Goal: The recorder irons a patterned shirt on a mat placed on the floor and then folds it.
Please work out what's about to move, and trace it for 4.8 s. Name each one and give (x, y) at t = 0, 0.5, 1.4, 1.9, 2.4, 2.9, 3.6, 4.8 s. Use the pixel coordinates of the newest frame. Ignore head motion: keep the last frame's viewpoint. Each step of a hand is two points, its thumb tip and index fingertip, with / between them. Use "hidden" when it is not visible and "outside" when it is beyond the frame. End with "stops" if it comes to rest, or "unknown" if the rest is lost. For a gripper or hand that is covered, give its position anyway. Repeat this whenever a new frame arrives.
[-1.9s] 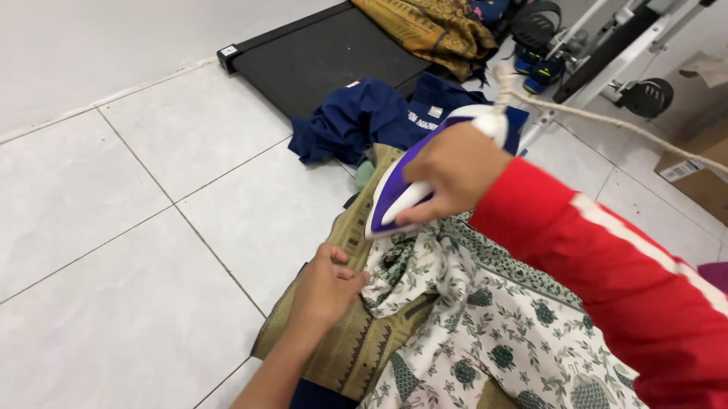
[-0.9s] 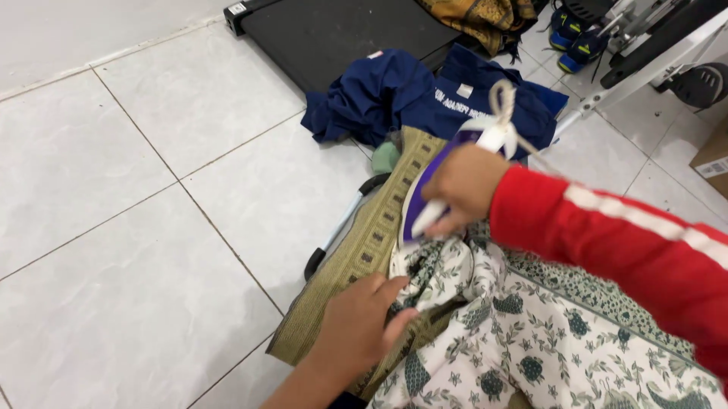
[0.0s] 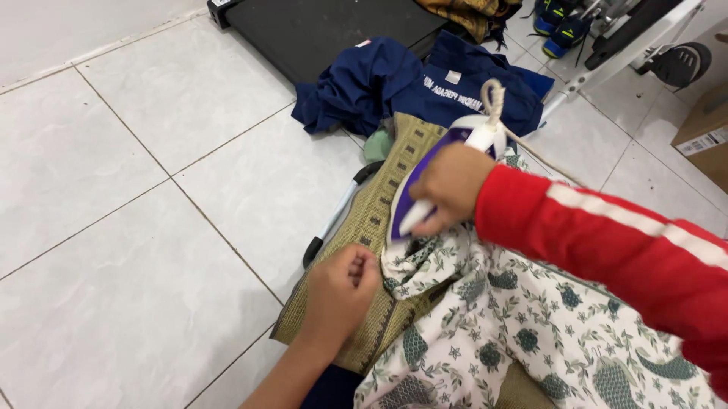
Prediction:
purple and white iron: (444, 180) (514, 143) (549, 132) (510, 138) (505, 147) (524, 147) (470, 149) (421, 207)
white and green patterned shirt: (529, 307) (533, 291) (547, 279) (541, 285) (536, 287) (548, 290) (539, 286) (516, 302)
left hand: (373, 263)/(373, 264) (411, 186)/(400, 194) (422, 239)/(427, 233) (366, 244)/(373, 273) (353, 210)/(360, 207) (401, 219)/(421, 220) (368, 240)/(350, 227) (350, 308)/(349, 299)
right hand: (419, 233)/(433, 202) (471, 190)/(491, 154) (497, 173)/(517, 139) (464, 194)/(492, 154) (461, 190)/(486, 155) (478, 182)/(498, 150) (432, 212)/(450, 173) (385, 261)/(400, 227)

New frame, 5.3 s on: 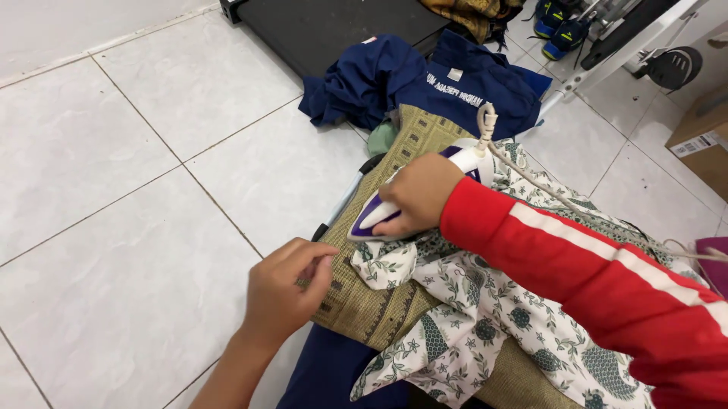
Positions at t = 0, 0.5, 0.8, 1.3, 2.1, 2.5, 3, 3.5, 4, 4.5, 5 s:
purple and white iron: (425, 195) (548, 140) (550, 183) (450, 192) (430, 214) (490, 190) (604, 169) (564, 168) (499, 158) (476, 174) (461, 183)
white and green patterned shirt: (512, 293) (544, 285) (546, 288) (517, 292) (517, 292) (517, 292) (551, 269) (531, 263) (517, 267) (519, 267) (518, 278)
left hand: (328, 257)/(334, 249) (391, 257)/(386, 259) (388, 235)/(380, 228) (323, 237)/(317, 226) (260, 235)/(266, 225) (338, 193)/(344, 185) (428, 161)/(443, 163) (406, 178)/(412, 177) (411, 202)/(418, 198) (411, 236)/(409, 228) (375, 197)/(374, 197)
right hand: (380, 236)/(402, 206) (492, 153)/(531, 124) (501, 177)/(538, 152) (385, 230)/(417, 192) (379, 247)/(403, 219) (441, 185)/(470, 170) (564, 132)/(609, 136) (524, 134)/(562, 144) (454, 134)/(493, 125) (427, 196)/(452, 173) (411, 182)/(444, 167)

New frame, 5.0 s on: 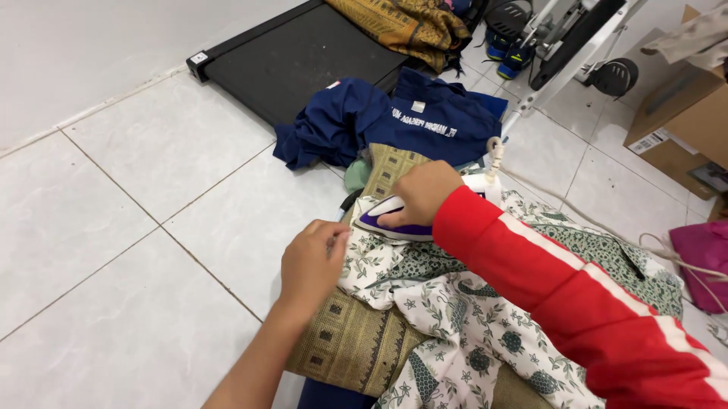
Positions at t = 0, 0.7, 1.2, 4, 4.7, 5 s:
purple and white iron: (428, 210) outside outside outside stops
white and green patterned shirt: (495, 295) (500, 286) (524, 291) outside (565, 293) (565, 295)
left hand: (347, 236)/(347, 236) (357, 207)/(343, 187) (373, 188)/(370, 171) outside (510, 390)/(518, 350) (523, 367)/(536, 337)
right hand: (381, 216)/(410, 196) outside outside outside outside outside/(638, 406)

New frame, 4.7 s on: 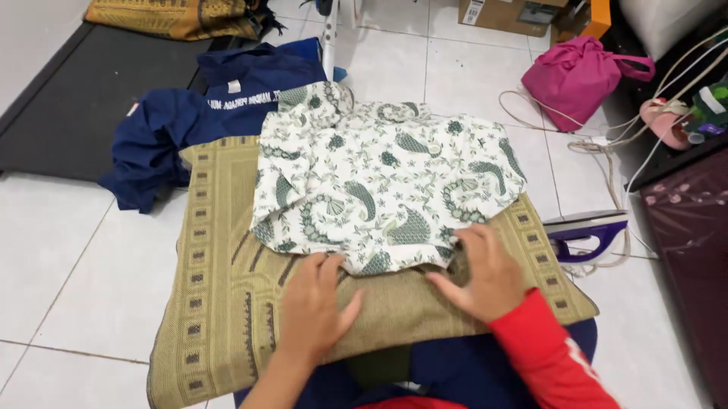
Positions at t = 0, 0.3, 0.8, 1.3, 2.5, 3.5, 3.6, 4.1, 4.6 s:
left hand: (354, 288)/(335, 254) (353, 263)/(346, 234) (353, 280)/(350, 250) (422, 266)/(413, 249) (413, 259)/(402, 236) (369, 264)/(362, 245) (361, 259)/(354, 244) (335, 242)/(331, 217) (342, 257)/(350, 227)
right hand: (438, 271)/(458, 230) (442, 255)/(453, 236) (439, 272)/(439, 254) (441, 270)/(447, 265) (444, 263)/(441, 243) (454, 243)/(454, 231) (443, 246)/(445, 232) (454, 237)/(453, 232) (441, 249)/(441, 221)

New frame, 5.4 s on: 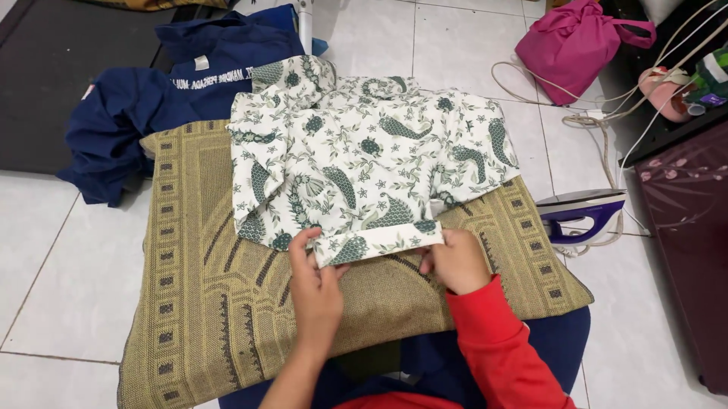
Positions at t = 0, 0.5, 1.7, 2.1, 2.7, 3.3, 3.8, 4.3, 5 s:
purple and white iron: (580, 217) (580, 217) (580, 217) (580, 217) (579, 225) (445, 243) (409, 249) (397, 252) (612, 162)
left hand: (329, 262)/(318, 230) (338, 217)/(327, 200) (327, 251)/(305, 236) (370, 299)/(366, 249) (414, 293)/(413, 248) (320, 258)/(295, 233) (313, 258)/(290, 236) (277, 248)/(280, 238) (338, 265)/(366, 267)
right hand: (432, 239)/(421, 247) (427, 210)/(427, 185) (430, 228)/(448, 217) (414, 280)/(409, 244) (588, 231)/(600, 230) (413, 252)/(421, 221) (356, 274)/(378, 247) (342, 276)/(360, 249) (620, 141)/(634, 128)

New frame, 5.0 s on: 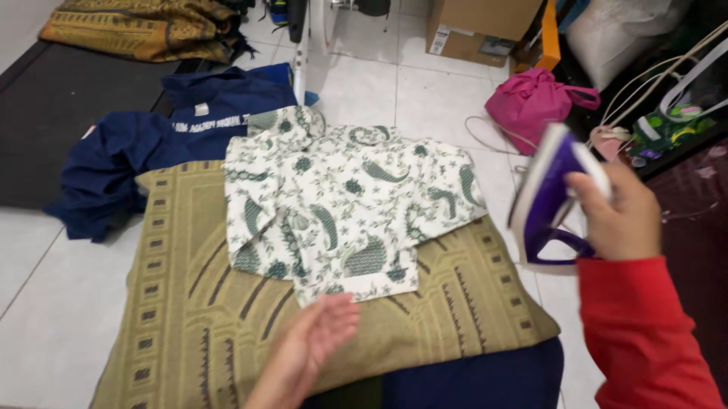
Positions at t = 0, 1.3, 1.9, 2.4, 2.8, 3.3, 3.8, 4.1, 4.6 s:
purple and white iron: (557, 202) (543, 255) (543, 255) (543, 255) (543, 255) (543, 255) (543, 255) (543, 255) hidden
white and green patterned shirt: (350, 202) (342, 190) (370, 136) outside (306, 252) (313, 265) (307, 262) (312, 181) (318, 160)
left hand: (319, 298)/(345, 300) (381, 266)/(386, 261) (207, 159)/(222, 127) outside (181, 169)/(151, 141) (167, 313)/(129, 324) (160, 324)/(158, 323) (157, 193)/(151, 185) (161, 121)/(163, 125)
right hand: (565, 185)/(576, 174) (443, 198)/(439, 175) (540, 78)/(534, 45) outside (405, 151)/(405, 114) (439, 294)/(461, 309) (464, 293)/(458, 283) (430, 195)/(422, 188) (421, 108)/(433, 123)

